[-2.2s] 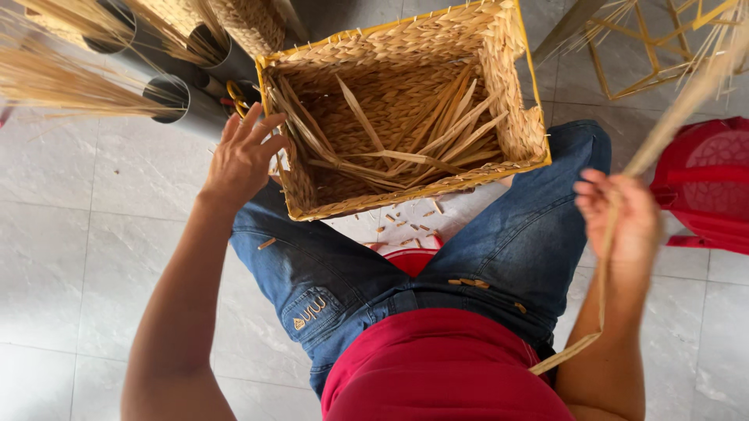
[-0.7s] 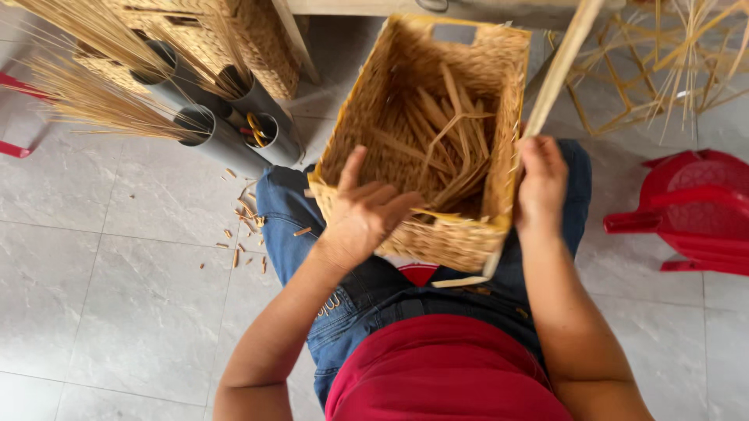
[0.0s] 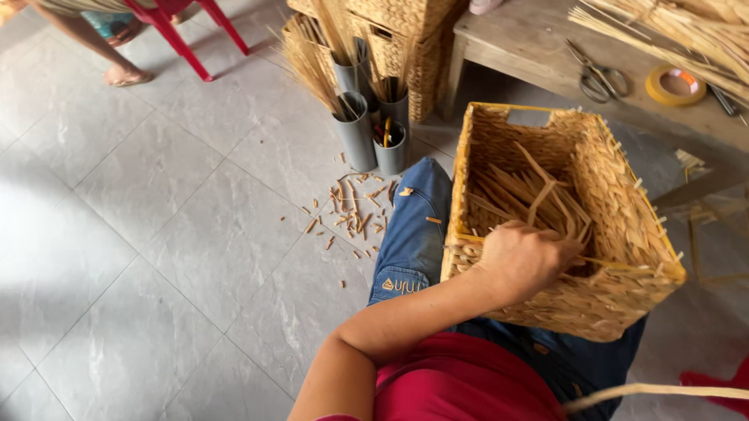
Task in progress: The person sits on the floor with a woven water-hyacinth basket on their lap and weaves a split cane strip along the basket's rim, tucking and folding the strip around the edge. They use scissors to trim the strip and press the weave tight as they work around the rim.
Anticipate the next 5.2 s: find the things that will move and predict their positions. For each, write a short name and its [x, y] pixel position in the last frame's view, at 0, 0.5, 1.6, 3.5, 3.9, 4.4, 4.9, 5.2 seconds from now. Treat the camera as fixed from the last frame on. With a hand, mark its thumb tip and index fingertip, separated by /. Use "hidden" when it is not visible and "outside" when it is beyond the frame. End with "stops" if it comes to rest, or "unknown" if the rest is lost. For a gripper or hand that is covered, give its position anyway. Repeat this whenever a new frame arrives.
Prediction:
woven water-hyacinth basket: [552, 216] [547, 213] [547, 213] [551, 191] [548, 201] stops
long dried water-hyacinth strip: [681, 301] [701, 388] [480, 312] [404, 240] [488, 299] [470, 299] [472, 301] [463, 305]
dark-handled metal scissors: [594, 74] [594, 74] hidden hidden hidden [528, 316] [510, 301] [538, 316]
left hand: [568, 264]/[577, 251] [614, 385]/[627, 364] [453, 292]/[454, 279] [423, 251]/[429, 263] [439, 265]/[437, 247] [446, 254]/[440, 251] [443, 261]/[438, 258] [407, 247]/[409, 240]

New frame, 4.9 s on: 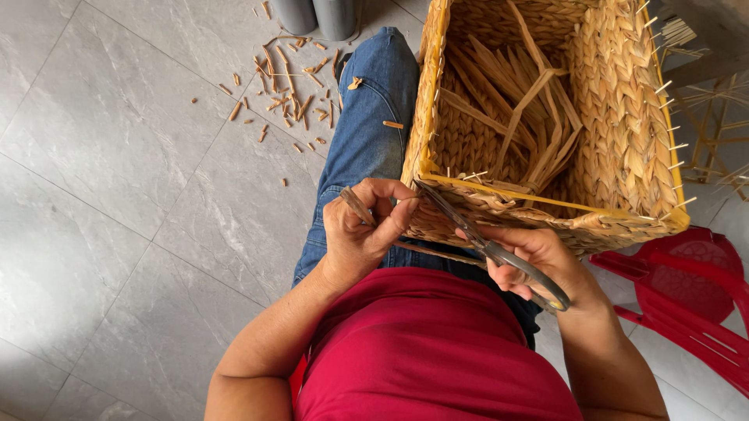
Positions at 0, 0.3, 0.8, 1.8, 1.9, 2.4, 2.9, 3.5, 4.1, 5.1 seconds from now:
long dried water-hyacinth strip: [445, 254] [434, 261] [459, 264] [481, 242] [478, 242] [467, 239] [463, 242] [453, 220] [467, 245] [470, 252]
dark-handled metal scissors: [489, 248] [526, 285] [546, 112] [526, 121] stops
left hand: [411, 201]/[404, 196] [361, 183]/[364, 169] [370, 211]/[389, 216] [415, 190]/[411, 172] [424, 183]/[423, 161] [425, 179]/[439, 172] [419, 184]/[426, 154] [433, 157]/[437, 143] [408, 166]/[412, 157] [409, 180]/[415, 169]
right hand: [501, 267]/[470, 231] [540, 310]/[522, 246] [577, 122]/[596, 78] [484, 251]/[473, 262] [486, 250]/[474, 264] [475, 244]/[464, 262] [469, 243]/[459, 258] [461, 219]/[457, 213] [442, 159]/[439, 151] [425, 173]/[431, 170]

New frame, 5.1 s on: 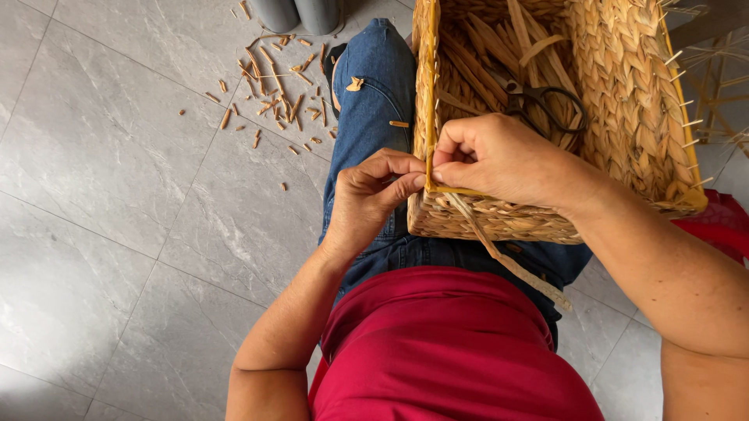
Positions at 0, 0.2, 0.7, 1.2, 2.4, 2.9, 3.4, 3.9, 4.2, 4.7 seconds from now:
woven water-hyacinth basket: [552, 105] [542, 108] [554, 101] [558, 103] [537, 103] [536, 103] [562, 98] stops
long dried water-hyacinth strip: [491, 249] [483, 249] [489, 230] [474, 212] [447, 204] [469, 217] [504, 223] [502, 227] stops
left hand: [421, 181]/[426, 170] [412, 180]/[414, 172] [410, 167]/[412, 163] [415, 173]/[421, 168] [405, 175]/[415, 169] [419, 180]/[419, 172] [430, 179]/[431, 167] [428, 183]/[429, 170] [428, 183]/[430, 172] [414, 175]/[422, 167]
right hand: [437, 173]/[442, 169] [428, 174]/[435, 170] [486, 206]/[504, 186] [470, 211]/[486, 186] [465, 197]/[455, 178] [466, 205]/[461, 181] [468, 152]/[451, 148] [450, 168]/[448, 159] [447, 167]/[444, 156] [451, 168]/[452, 164]

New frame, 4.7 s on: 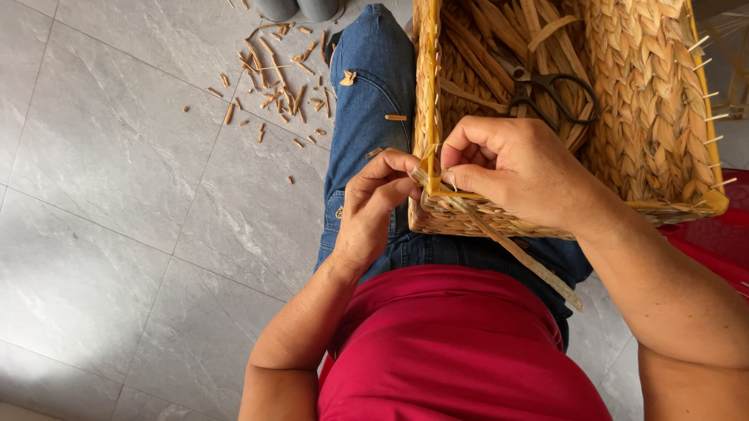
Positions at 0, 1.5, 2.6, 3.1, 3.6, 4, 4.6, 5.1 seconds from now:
woven water-hyacinth basket: [562, 99] [554, 107] [559, 82] [572, 81] [586, 72] [578, 77] [581, 76] [589, 71]
long dried water-hyacinth strip: [497, 236] [501, 241] [468, 204] [453, 268] [404, 288] [413, 297] stops
left hand: [411, 183]/[419, 173] [398, 192]/[396, 195] [400, 167]/[400, 168] [418, 178]/[426, 162] [443, 179]/[448, 164] [421, 150]/[421, 127] [427, 149]/[420, 148] [424, 156]/[422, 143]
right hand: [448, 175]/[449, 171] [481, 190]/[494, 174] [476, 203]/[488, 203] [450, 318]/[446, 294] [398, 356]/[380, 335] [413, 366]/[396, 342] [426, 364]/[410, 344] [423, 365]/[406, 345]

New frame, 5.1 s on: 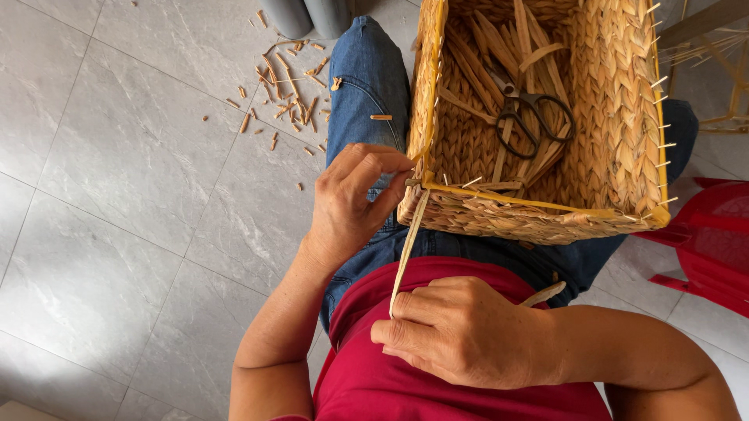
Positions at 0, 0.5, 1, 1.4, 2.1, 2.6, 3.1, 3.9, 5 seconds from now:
woven water-hyacinth basket: [538, 108] [528, 110] [534, 118] [541, 113] [541, 112] [537, 112] [530, 111] [467, 96] [470, 86]
long dried water-hyacinth strip: [393, 298] [383, 302] [387, 304] [394, 298] [393, 298] [391, 301] [392, 316] [374, 318] [374, 318]
dark-handled metal scissors: [523, 110] [523, 110] [523, 110] [523, 110] [523, 110] [523, 110] [523, 110] [504, 113] [522, 102]
piece of yellow tape: hidden hidden hidden hidden hidden hidden hidden [390, 168] [375, 128]
left hand: [403, 174]/[399, 164] [405, 177]/[399, 162] [415, 174]/[411, 152] [414, 170]/[411, 163] [413, 179]/[418, 165] [410, 190]/[417, 163] [408, 182]/[403, 170] [371, 184]/[371, 176] [353, 126]/[346, 123]
right hand: [394, 355]/[377, 335] [382, 358]/[367, 339] [386, 358]/[374, 341] [395, 353]/[382, 334] [393, 353]/[382, 334] [391, 353]/[379, 335] [417, 374]/[392, 306] [520, 136]/[524, 110] [536, 125]/[539, 86]

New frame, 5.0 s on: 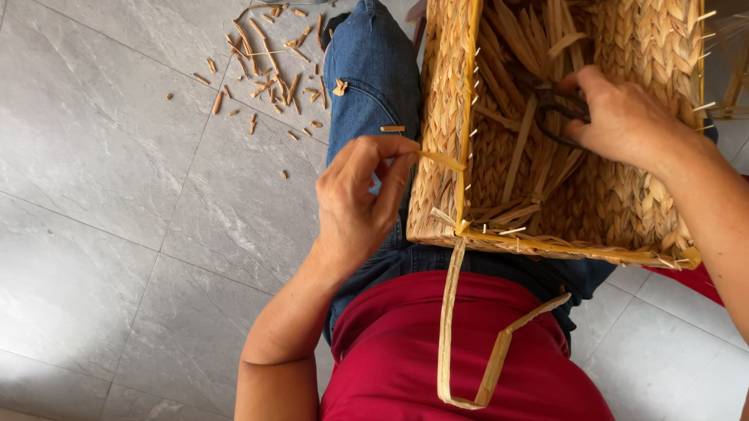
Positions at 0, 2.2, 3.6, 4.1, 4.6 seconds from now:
woven water-hyacinth basket: [564, 123] [542, 126] [549, 128] [552, 126] [557, 120]
dark-handled metal scissors: [556, 105] [541, 128] [650, 114] [559, 96] [532, 108]
piece of yellow tape: [439, 159] hidden [461, 97] [465, 92] [432, 41]
left hand: [410, 155]/[404, 153] outside [451, 103]/[444, 96] [458, 97]/[453, 89] [426, 54]/[427, 57]
right hand: [573, 134]/[576, 90] [552, 153]/[553, 105] [672, 153]/[682, 89] [588, 140]/[584, 53] [576, 137]/[573, 80]

